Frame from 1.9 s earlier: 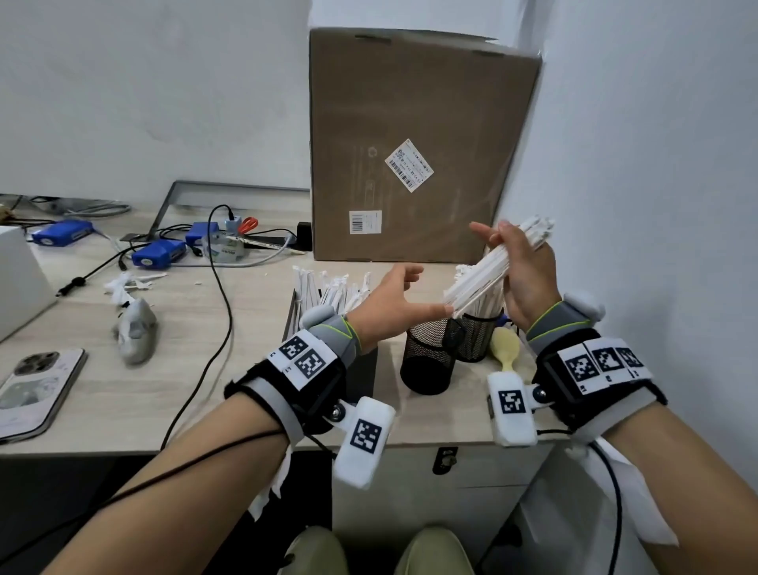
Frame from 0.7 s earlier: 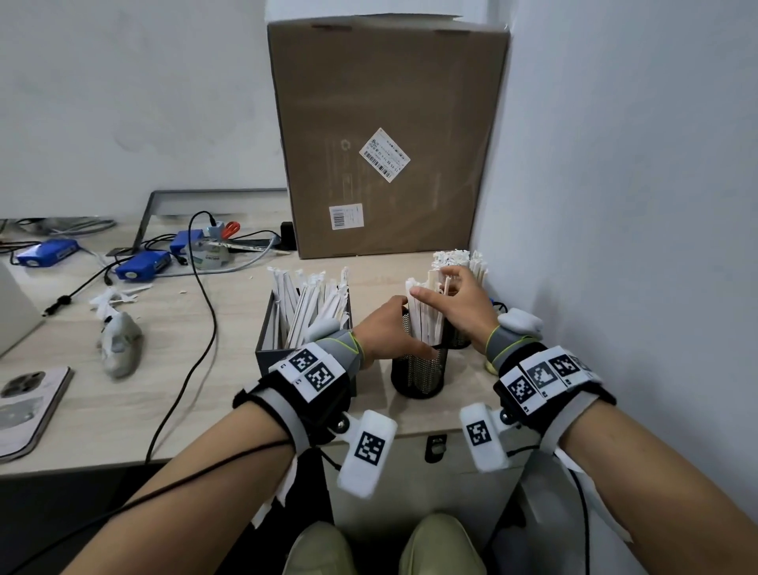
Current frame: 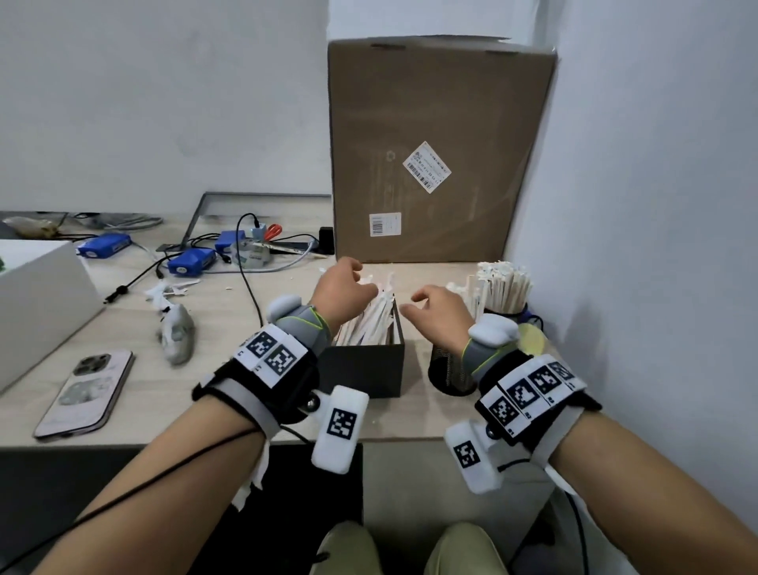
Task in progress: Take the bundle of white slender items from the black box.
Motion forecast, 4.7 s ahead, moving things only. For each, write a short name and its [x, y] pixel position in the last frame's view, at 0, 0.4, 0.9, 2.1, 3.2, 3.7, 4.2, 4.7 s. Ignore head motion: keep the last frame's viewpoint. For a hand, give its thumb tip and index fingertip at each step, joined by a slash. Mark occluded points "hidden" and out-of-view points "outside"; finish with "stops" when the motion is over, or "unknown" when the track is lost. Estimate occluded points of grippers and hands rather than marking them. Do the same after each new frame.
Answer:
black box with white interior: [365, 356] [353, 356] [359, 352] [358, 349] [381, 334] stops
bundle of white wrapped straws: [368, 320] [368, 320] [366, 312] [380, 316] [376, 250] [390, 256] [386, 254] [394, 258]
left hand: [376, 285]/[363, 265] [359, 321]/[349, 303] [370, 347]/[344, 320] [384, 334]/[381, 338] [370, 220]/[375, 230] [401, 234]/[399, 237] [415, 240]/[410, 247] [428, 251]/[428, 269]
right hand: [403, 303]/[412, 298] [395, 323]/[398, 333] [395, 328]/[397, 329] [394, 328]/[395, 324] [451, 278]/[436, 281] [450, 275]/[406, 283] [448, 279]/[397, 284] [441, 276]/[407, 276]

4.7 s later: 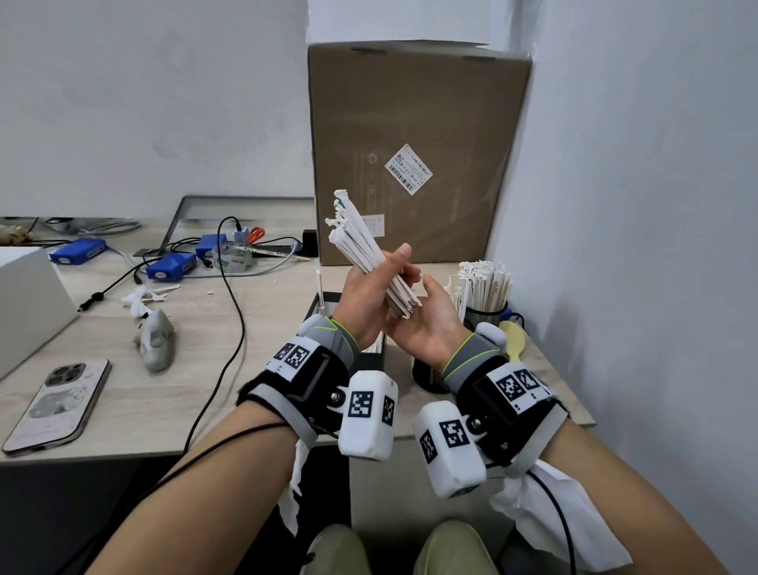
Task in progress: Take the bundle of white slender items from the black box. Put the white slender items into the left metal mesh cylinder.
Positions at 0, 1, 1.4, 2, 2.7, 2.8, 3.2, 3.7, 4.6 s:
black box with white interior: [358, 344] [358, 344] [358, 344] [358, 344] [358, 344] [358, 344] [358, 344] [358, 344] [340, 351]
black metal mesh cylinder: [428, 372] [428, 372] [428, 372] [428, 372] [455, 354] [456, 353] [455, 355] [443, 353] [443, 353]
bundle of white wrapped straws: [372, 257] [402, 290] [398, 269] [492, 268] [459, 307] [460, 306] [458, 309] [449, 300] hidden
left hand: [406, 251]/[407, 268] [431, 289]/[423, 304] [427, 272]/[428, 273] [451, 290]/[433, 272] [463, 339]/[433, 304] [465, 338]/[436, 303] [462, 332]/[437, 310] [452, 312]/[436, 284] [318, 322]/[313, 304]
right hand: [421, 275]/[387, 276] [374, 212]/[365, 232] [381, 247]/[392, 229] [502, 223]/[489, 240] [441, 294]/[456, 283] [440, 296]/[463, 283] [446, 306]/[460, 299] [441, 299]/[443, 302] [380, 329]/[388, 341]

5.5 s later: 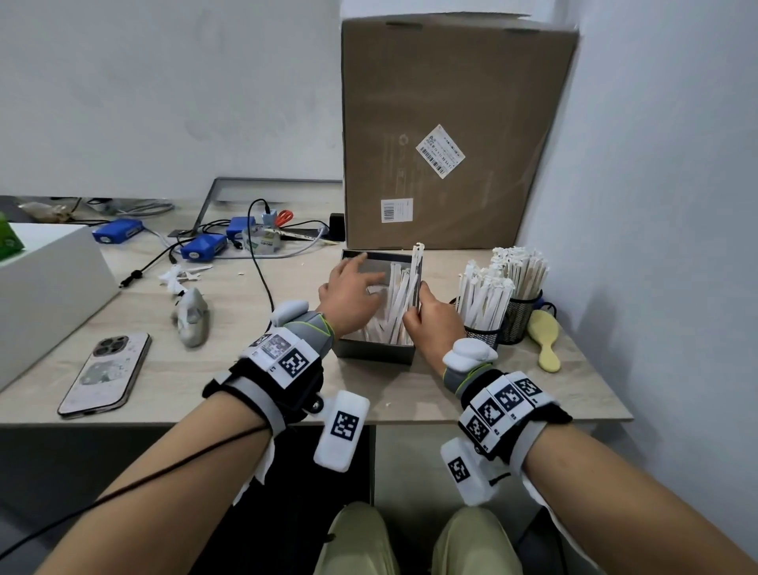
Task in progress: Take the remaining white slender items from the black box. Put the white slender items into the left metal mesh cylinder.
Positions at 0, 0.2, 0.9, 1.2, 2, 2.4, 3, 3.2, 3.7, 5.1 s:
black box with white interior: [378, 311] [378, 311] [382, 306] [387, 304] [382, 310] [385, 327] [389, 318] stops
bundle of white wrapped straws: [398, 302] [398, 302] [408, 298] [409, 302] [384, 278] [376, 261] [351, 228] [359, 230] [381, 248] [512, 291]
left hand: [377, 290]/[388, 271] [374, 296]/[389, 278] [407, 315]/[412, 316] [427, 319]/[426, 313] [392, 265]/[396, 267] [379, 253]/[382, 252] [352, 213]/[351, 209] [356, 210]/[357, 208] [403, 221]/[399, 247] [500, 327]/[462, 292]
right hand: [413, 308]/[419, 286] [413, 311]/[420, 283] [413, 312]/[417, 283] [412, 310]/[419, 282] [411, 300]/[407, 295] [413, 298]/[414, 316] [425, 273]/[415, 277] [429, 251]/[404, 273] [429, 245]/[391, 273] [502, 262]/[498, 273]

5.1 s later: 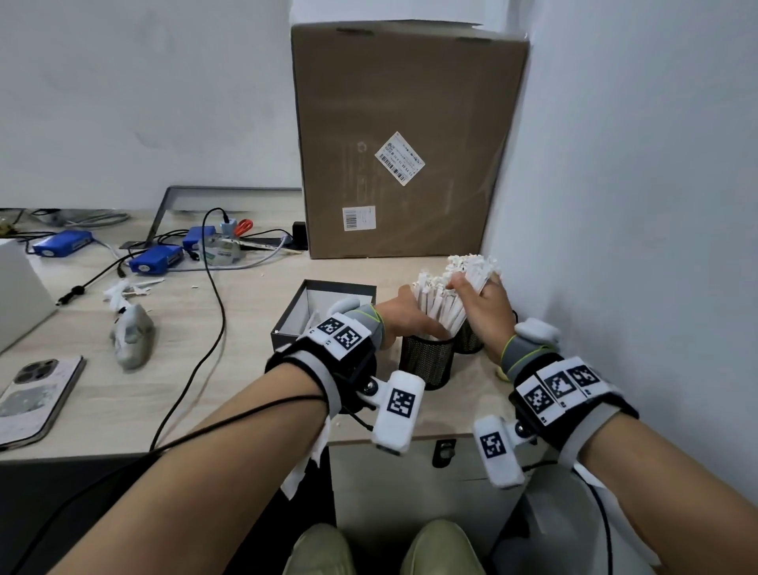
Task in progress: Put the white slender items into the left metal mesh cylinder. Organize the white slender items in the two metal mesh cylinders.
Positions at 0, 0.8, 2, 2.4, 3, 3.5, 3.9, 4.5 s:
black box with white interior: [322, 322] [322, 322] [314, 315] [308, 315] [306, 322] stops
bundle of white wrapped straws: [459, 301] [439, 299] hidden hidden hidden hidden hidden hidden
left hand: [452, 338]/[418, 302] [447, 317]/[435, 300] [281, 317]/[288, 317] [283, 310]/[278, 289] [333, 333]/[324, 329] [338, 332]/[337, 327] [344, 328]/[308, 311] [345, 331]/[327, 322]
right hand: [453, 271]/[451, 282] [432, 300]/[442, 277] [365, 306]/[368, 302] [366, 334]/[377, 282] [361, 348]/[372, 292] [357, 348]/[370, 293] stops

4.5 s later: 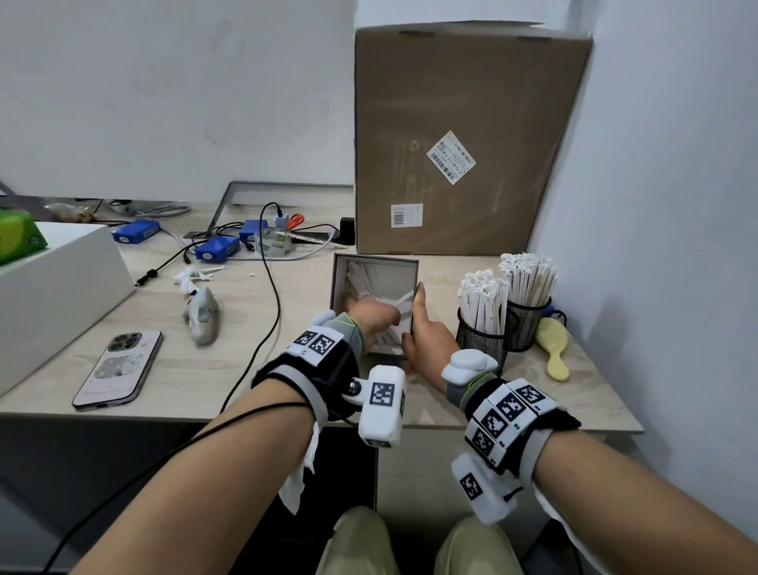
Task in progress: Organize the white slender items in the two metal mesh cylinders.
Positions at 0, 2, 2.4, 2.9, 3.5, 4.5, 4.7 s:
bundle of white wrapped straws: [379, 312] [387, 300] [390, 302] [390, 306] [353, 287] [419, 283] [454, 257]
left hand: [401, 321]/[380, 312] [405, 322]/[404, 332] [413, 323]/[414, 322] [396, 323]/[405, 323] [370, 287]/[366, 291] [455, 291]/[459, 287] [480, 273]/[473, 280]
right hand: [409, 335]/[422, 284] [402, 340]/[413, 289] [402, 340]/[414, 292] [403, 337]/[415, 289] [409, 309]/[402, 314] [404, 208]/[393, 233] [424, 227]/[439, 195]

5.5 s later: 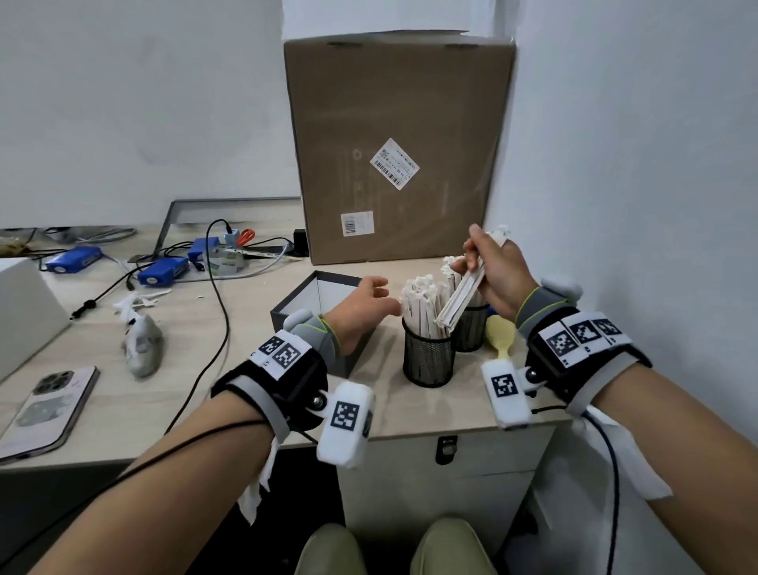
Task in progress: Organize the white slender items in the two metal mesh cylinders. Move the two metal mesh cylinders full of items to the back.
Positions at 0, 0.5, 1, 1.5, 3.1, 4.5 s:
black box with white interior: [320, 314] [320, 314] [320, 314] [320, 314] [320, 314] [339, 298]
black metal mesh cylinder: [429, 353] [430, 355] [429, 355] [420, 345] [420, 251] [407, 249]
black metal mesh cylinder: [470, 326] [469, 325] [467, 323] [466, 322] [457, 260] [443, 248]
bundle of white wrapped straws: [471, 281] [444, 309] hidden hidden hidden hidden
left hand: [402, 307]/[389, 280] [453, 351]/[410, 311] [446, 351]/[415, 312] [437, 336]/[411, 299] [434, 250]/[413, 237] [310, 296]/[308, 301]
right hand: [474, 227]/[467, 248] [425, 299]/[449, 299] [414, 306]/[414, 272] [468, 322]/[505, 274] [442, 249]/[463, 239] [361, 287]/[364, 290]

